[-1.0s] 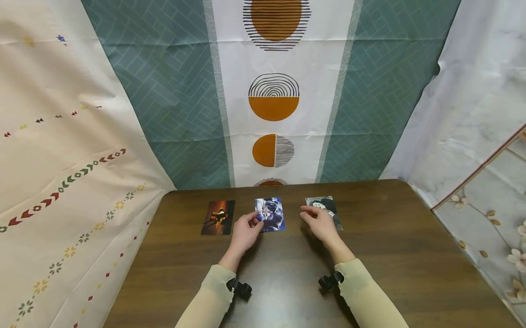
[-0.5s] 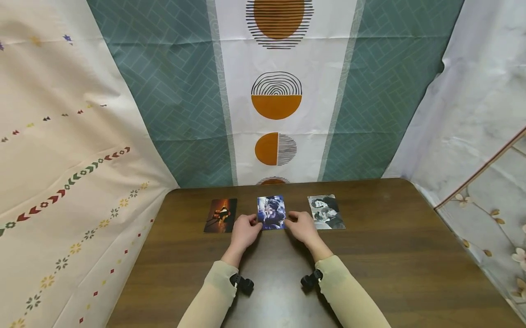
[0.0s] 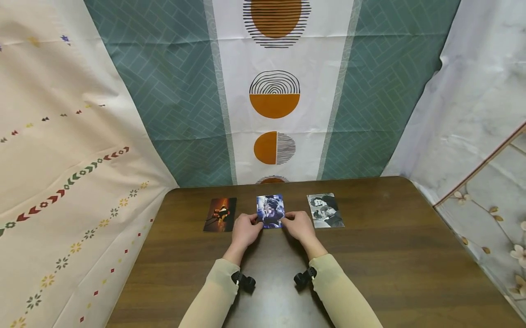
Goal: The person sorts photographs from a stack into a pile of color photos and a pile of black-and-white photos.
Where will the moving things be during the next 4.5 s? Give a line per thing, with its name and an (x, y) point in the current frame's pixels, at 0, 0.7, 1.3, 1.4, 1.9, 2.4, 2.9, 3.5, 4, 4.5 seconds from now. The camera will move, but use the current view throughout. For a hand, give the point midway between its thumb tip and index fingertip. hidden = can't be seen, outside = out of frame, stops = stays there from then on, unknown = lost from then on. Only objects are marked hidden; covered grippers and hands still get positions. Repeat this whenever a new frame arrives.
blue and purple color photo: (270, 211) (272, 212) (272, 213) (272, 213) (270, 210) (257, 208) (241, 210) (222, 212) stops
left hand: (257, 220) (258, 219) (258, 219) (258, 219) (256, 216) (243, 215) (225, 218) (207, 219) stops
right hand: (281, 218) (281, 218) (281, 217) (281, 216) (280, 214) (269, 214) (251, 218) (228, 221) stops

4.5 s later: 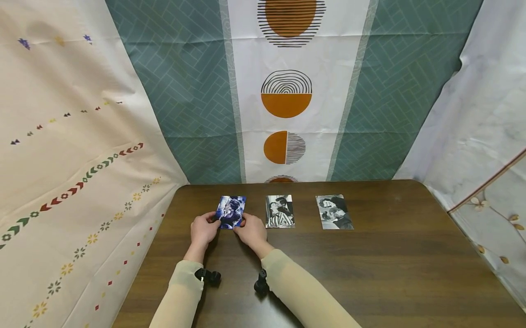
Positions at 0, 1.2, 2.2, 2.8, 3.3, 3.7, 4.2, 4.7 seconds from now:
left hand: (214, 218) (214, 218) (213, 217) (224, 214) (252, 214) (265, 219) stops
right hand: (235, 221) (236, 222) (236, 221) (247, 218) (273, 211) (288, 214) stops

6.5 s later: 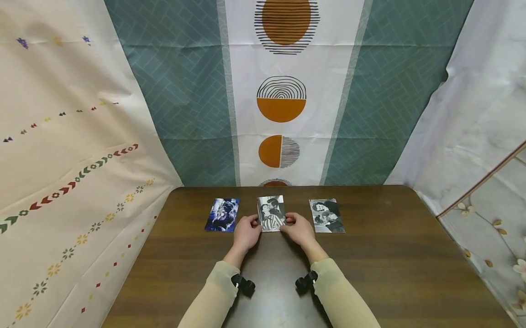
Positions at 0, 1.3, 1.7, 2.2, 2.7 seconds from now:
black-and-white photo with striped clothing: (271, 213) (274, 212) (284, 212) (313, 212) (326, 214)
left hand: (256, 223) (260, 221) (271, 221) (299, 221) (313, 222)
right hand: (280, 222) (284, 219) (296, 220) (324, 220) (337, 221)

